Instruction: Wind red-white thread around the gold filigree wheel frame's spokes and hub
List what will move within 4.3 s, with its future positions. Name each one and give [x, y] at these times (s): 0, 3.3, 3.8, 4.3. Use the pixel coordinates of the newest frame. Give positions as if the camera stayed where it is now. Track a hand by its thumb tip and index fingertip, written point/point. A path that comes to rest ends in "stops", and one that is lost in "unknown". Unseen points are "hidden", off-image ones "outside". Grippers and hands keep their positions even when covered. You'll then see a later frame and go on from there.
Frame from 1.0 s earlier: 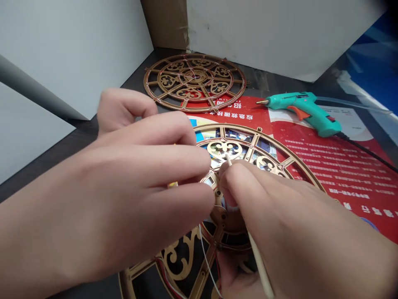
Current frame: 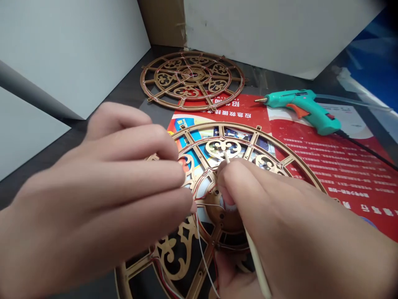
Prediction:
left hand: [175, 203]/[169, 187] [189, 210]/[194, 211] [182, 199]/[189, 215] [184, 196]/[195, 212]
right hand: [220, 234]/[222, 215] [228, 230]/[222, 208] stops

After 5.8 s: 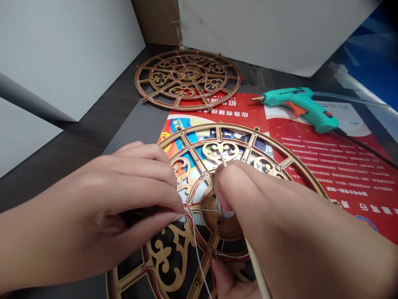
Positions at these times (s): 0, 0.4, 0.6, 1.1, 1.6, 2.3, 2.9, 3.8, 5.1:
thin wooden stick: [244, 231] [245, 233] [246, 235] [247, 234] [246, 233] [246, 232] [247, 230] [249, 231] [253, 233]
red-white thread: [195, 235] [195, 237] [196, 237] [196, 237] [196, 238] [196, 244] [197, 242] [197, 240] [197, 238]
left hand: [179, 205]/[180, 217] [176, 197]/[188, 217] [184, 193]/[188, 205] [180, 188]/[181, 179] [182, 191]/[187, 209] [191, 190]/[188, 213] unknown
right hand: [218, 219]/[184, 175] [223, 239]/[215, 215] [226, 241]/[217, 221] [221, 237]/[217, 217] [216, 239]/[214, 218] [223, 233]/[215, 215] [217, 235]/[209, 213] [215, 219]/[182, 180] [222, 237]/[228, 225]

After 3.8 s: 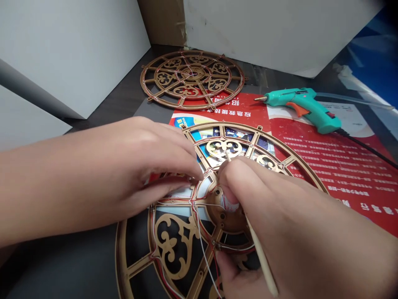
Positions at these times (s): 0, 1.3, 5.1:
thin wooden stick: [251, 226] [255, 227] [242, 187]
red-white thread: [200, 233] [200, 232] [211, 240]
left hand: [189, 170]/[200, 191] [192, 190]/[195, 206] [183, 207]/[195, 228]
right hand: [217, 214]/[186, 176] [224, 232]/[231, 218] [208, 194]/[221, 187]

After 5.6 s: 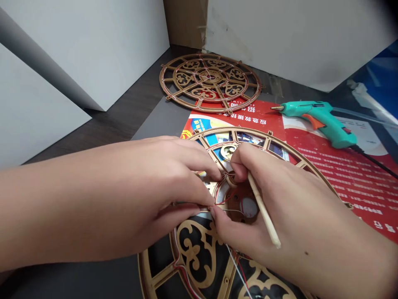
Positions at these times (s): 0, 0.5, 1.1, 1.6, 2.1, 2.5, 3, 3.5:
thin wooden stick: [256, 194] [258, 197] [259, 196] [333, 198] [297, 242] [290, 251] [273, 257] [274, 257]
red-white thread: [228, 246] [228, 246] [224, 240] [222, 235] [223, 237] [224, 237] stops
left hand: [199, 203]/[220, 216] [210, 200]/[225, 209] [194, 208]/[215, 221] [205, 202]/[223, 215] [213, 199]/[212, 215] [212, 199]/[212, 212] stops
right hand: [226, 199]/[238, 191] [227, 198]/[241, 193] [228, 198]/[241, 193] [246, 178]/[278, 195] [249, 215]/[264, 240] [240, 214]/[238, 250] [222, 237]/[238, 255] [225, 232]/[229, 253]

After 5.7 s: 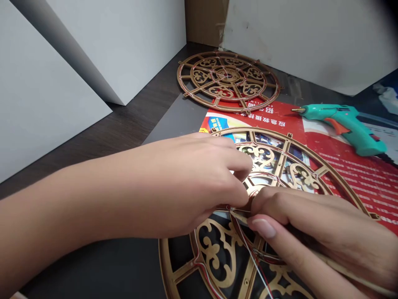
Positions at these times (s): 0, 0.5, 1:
thin wooden stick: [311, 253] [319, 256] [316, 256]
left hand: [221, 190]/[216, 213] [216, 220]/[204, 230] [203, 196]/[217, 218]
right hand: [206, 216]/[234, 222] [244, 215]/[268, 256] [248, 215]/[245, 238]

